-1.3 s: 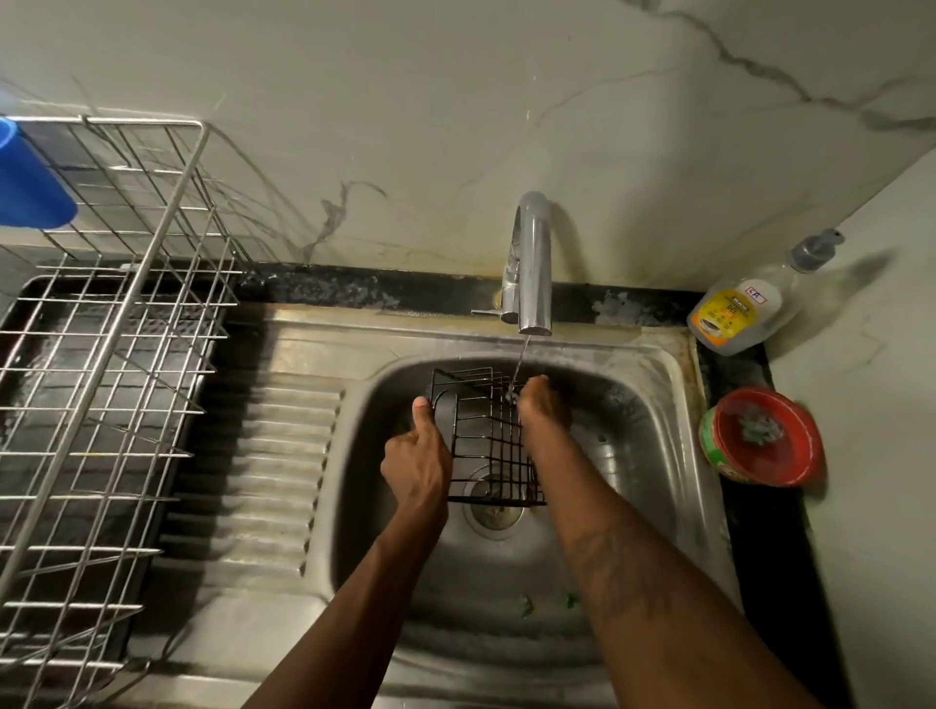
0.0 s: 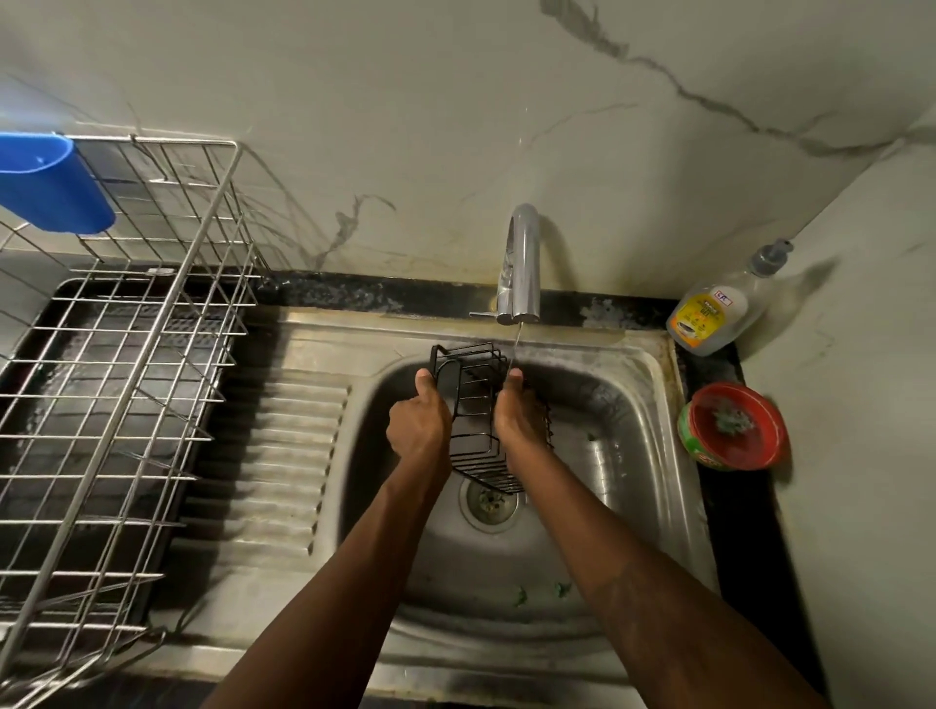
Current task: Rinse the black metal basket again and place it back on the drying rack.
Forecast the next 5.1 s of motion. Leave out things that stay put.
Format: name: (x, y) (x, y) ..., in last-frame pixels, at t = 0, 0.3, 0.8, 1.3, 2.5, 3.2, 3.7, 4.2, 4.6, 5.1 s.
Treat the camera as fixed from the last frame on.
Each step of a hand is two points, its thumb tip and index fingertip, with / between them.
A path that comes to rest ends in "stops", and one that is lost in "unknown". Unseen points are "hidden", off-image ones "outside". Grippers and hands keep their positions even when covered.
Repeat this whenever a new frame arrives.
black wire basket: (483, 417) (484, 411) (518, 434) (505, 438) (483, 441) (485, 422) (468, 506) (444, 497) (366, 447) (11, 326)
left hand: (417, 369)/(431, 411) (497, 377)/(503, 402) (466, 398)/(460, 399) (427, 421)/(437, 409) (420, 459)/(417, 414) (375, 437)/(360, 370) (397, 448)/(404, 480) (367, 438)/(370, 463) (223, 460)/(266, 422) outside
right hand: (520, 369)/(524, 395) (475, 353)/(539, 377) (575, 416)/(569, 427) (569, 424)/(578, 396) (561, 350)/(571, 364) (567, 418)/(563, 429) (541, 468)/(553, 477) (554, 472)/(551, 498) (528, 442)/(516, 448) (182, 201)/(260, 253)

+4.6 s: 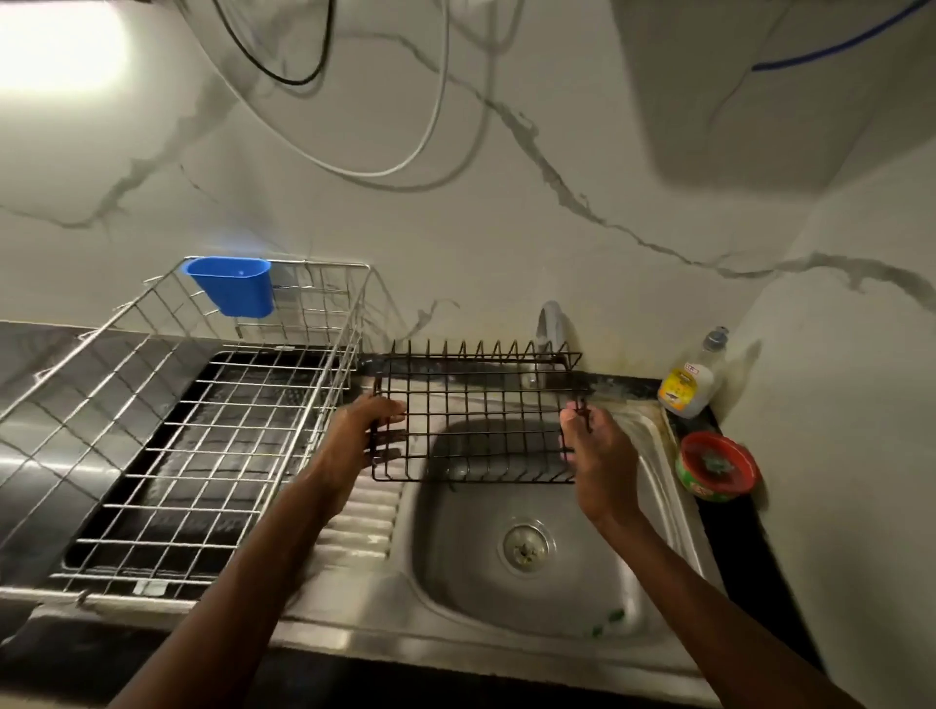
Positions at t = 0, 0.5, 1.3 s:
black wire basket: (474, 415) (333, 324) (213, 404)
left hand: (401, 409)/(407, 408) (234, 333)/(246, 348) (171, 426)/(160, 436)
right hand: (571, 408)/(562, 423) (418, 274)/(428, 306) (237, 333)/(247, 340)

